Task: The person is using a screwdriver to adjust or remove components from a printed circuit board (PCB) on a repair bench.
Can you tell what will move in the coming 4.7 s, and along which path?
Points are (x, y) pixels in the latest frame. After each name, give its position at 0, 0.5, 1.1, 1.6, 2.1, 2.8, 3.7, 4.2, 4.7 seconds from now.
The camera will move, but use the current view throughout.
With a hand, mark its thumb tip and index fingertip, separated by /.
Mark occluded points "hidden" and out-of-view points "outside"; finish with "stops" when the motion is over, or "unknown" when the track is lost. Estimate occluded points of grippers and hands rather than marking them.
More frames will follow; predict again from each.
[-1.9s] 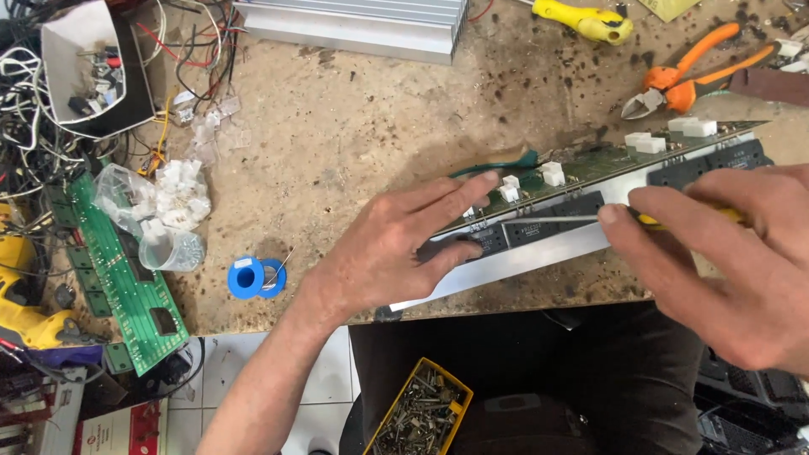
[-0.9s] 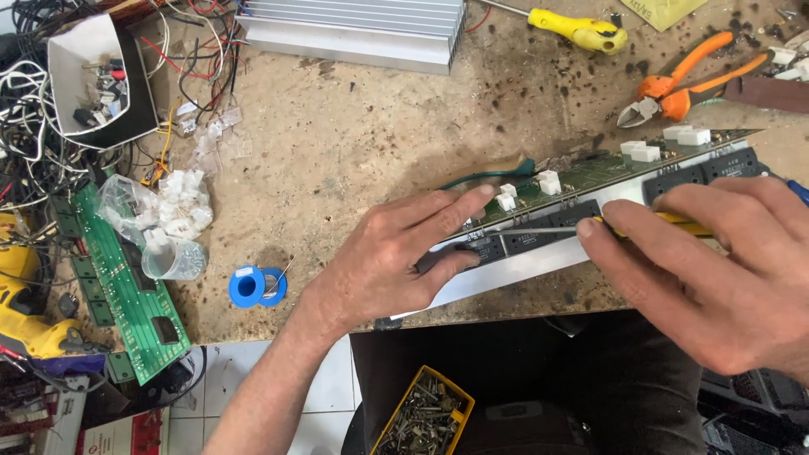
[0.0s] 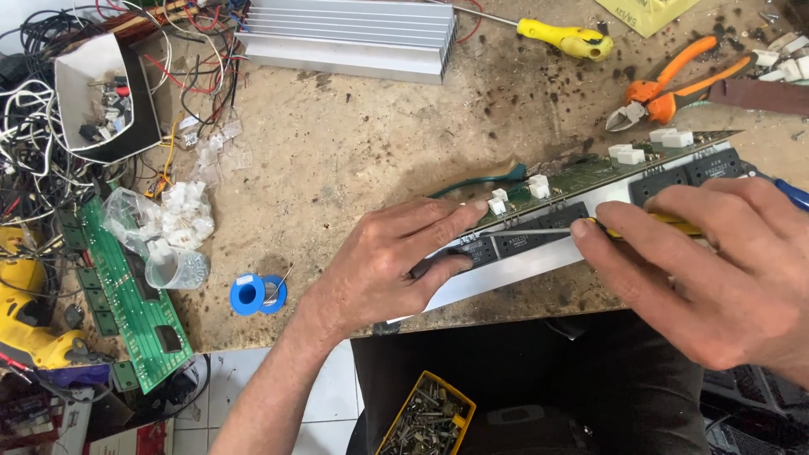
slim yellow-handled screwdriver: (599, 229) (596, 231) (602, 231) (587, 219) (589, 224) (576, 205) (572, 198) (584, 196) (582, 192)
right hand: (598, 237)/(583, 224) (585, 226)/(572, 227) (601, 228)/(583, 226) (589, 227)/(571, 218) (595, 224)/(569, 221) (572, 220)/(567, 208) (576, 192)/(564, 184) (610, 221)/(567, 182) (608, 191)/(574, 181)

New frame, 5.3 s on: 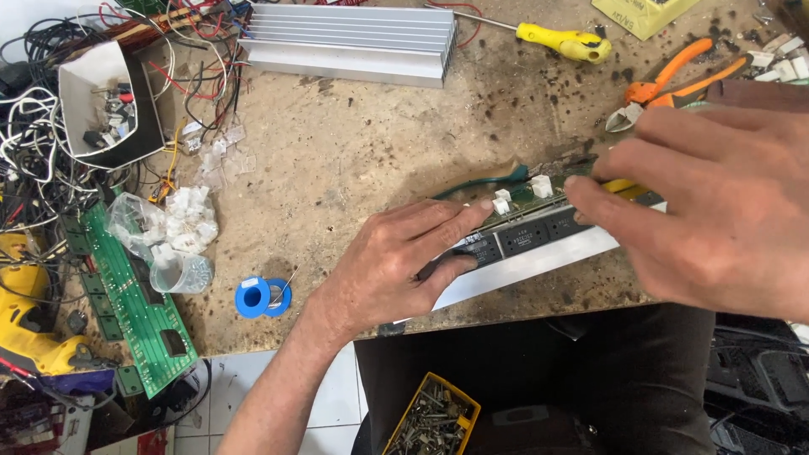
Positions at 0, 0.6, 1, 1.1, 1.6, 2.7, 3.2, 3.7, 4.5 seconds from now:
slim yellow-handled screwdriver: (590, 197) (591, 233) (586, 231) (586, 230) (590, 230) (584, 226) (587, 225) (590, 217) (577, 223)
right hand: (617, 193)/(583, 186) (586, 244)/(570, 230) (574, 230)/(555, 228) (571, 230)/(555, 226) (580, 245)/(566, 228) (567, 217)/(558, 211) (575, 216)/(562, 205) (605, 225)/(576, 196) (560, 217)/(550, 211)

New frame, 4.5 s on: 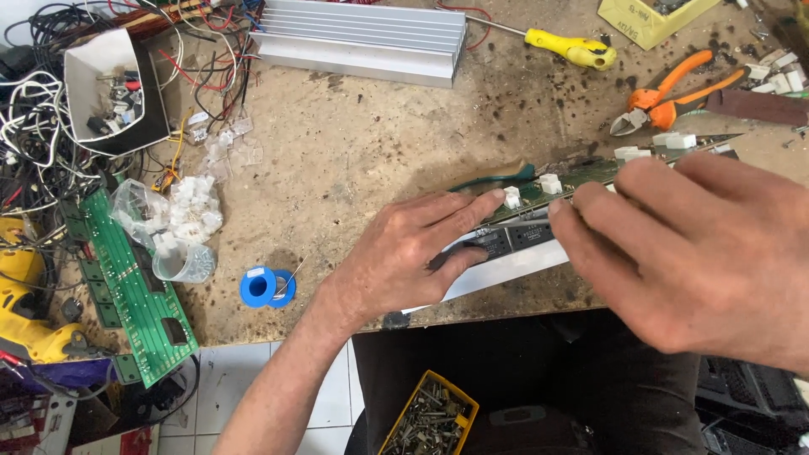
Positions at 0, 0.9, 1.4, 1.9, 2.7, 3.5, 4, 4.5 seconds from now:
slim yellow-handled screwdriver: (594, 215) (606, 221) (607, 225) (606, 222) (611, 191) (616, 194) (612, 195) (619, 202)
right hand: (577, 209)/(567, 204) (605, 226)/(580, 207) (605, 224)/(589, 204) (602, 212)/(592, 203) (616, 185)/(595, 180) (616, 181)/(601, 187) (614, 193)/(593, 185) (624, 210)/(604, 191)

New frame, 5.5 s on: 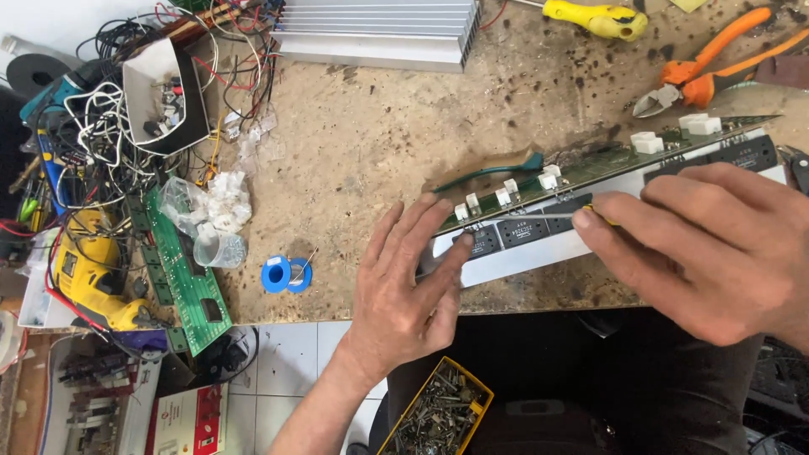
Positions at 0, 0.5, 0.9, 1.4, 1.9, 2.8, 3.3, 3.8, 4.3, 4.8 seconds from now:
slim yellow-handled screwdriver: (602, 215) (600, 218) (602, 219) (605, 217) (609, 226) (626, 240) (619, 218) (591, 192) (584, 209) (581, 229)
left hand: (451, 276)/(470, 243) (450, 273)/(474, 237) (447, 275)/(472, 240) (445, 277)/(475, 240) (424, 265)/(452, 229) (429, 225)/(467, 173) (436, 220)/(459, 167) (436, 224)/(460, 166) (433, 227)/(457, 168) (433, 230)/(454, 168)
right hand: (591, 225)/(580, 218) (595, 232)/(577, 220) (595, 219)/(581, 213) (599, 221)/(585, 212) (615, 230)/(590, 220) (648, 276)/(604, 231) (668, 271)/(599, 213) (616, 200)/(573, 186) (556, 232)/(565, 222) (563, 267)/(574, 248)

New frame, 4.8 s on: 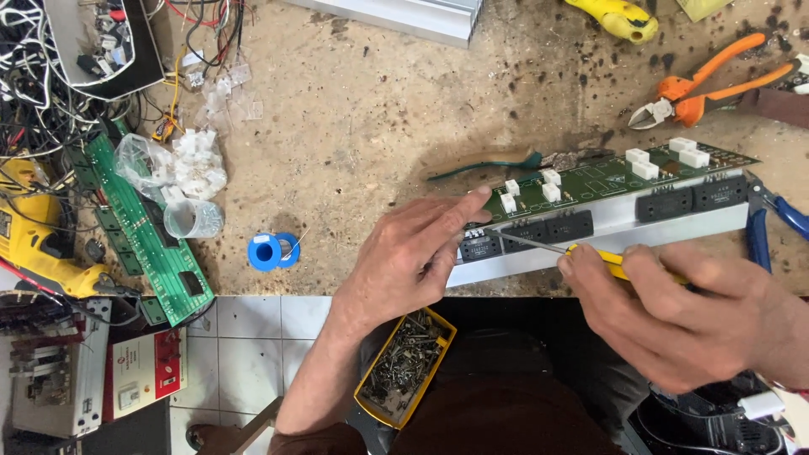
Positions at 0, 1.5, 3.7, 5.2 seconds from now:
slim yellow-handled screwdriver: (588, 257) (608, 324) hidden hidden
left hand: (444, 234)/(481, 189) (435, 308)/(430, 287) (449, 299)/(474, 283) (710, 240)/(753, 221)
right hand: (568, 289)/(579, 272) (605, 320)/(608, 305) unknown

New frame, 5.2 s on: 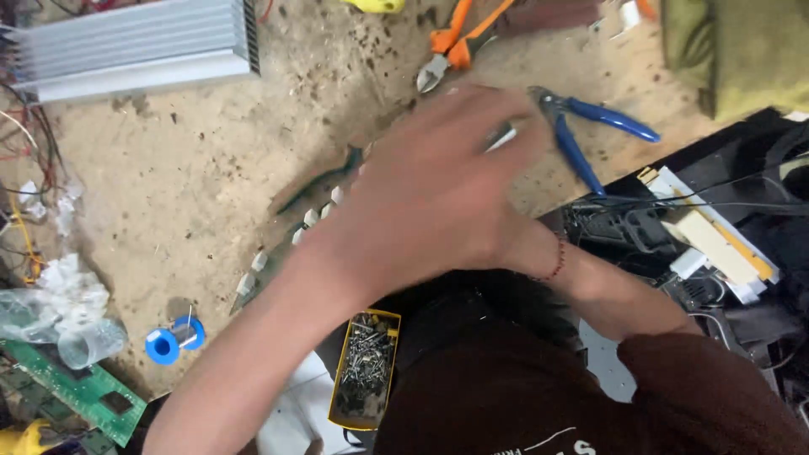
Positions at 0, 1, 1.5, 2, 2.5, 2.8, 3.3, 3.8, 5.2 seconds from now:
blue-handled flush cutters: (584, 133) (340, 167) (148, 195) (196, 171) (178, 167) (209, 204) (190, 199) (164, 183) (224, 156)
right hand: (472, 166)/(475, 124) (404, 193)/(391, 201) (400, 176)/(376, 195) (414, 173)/(388, 195) (412, 172)/(384, 193) (415, 171)/(388, 191) (413, 178)/(390, 193) (393, 186)/(376, 198) (393, 180)/(377, 196)

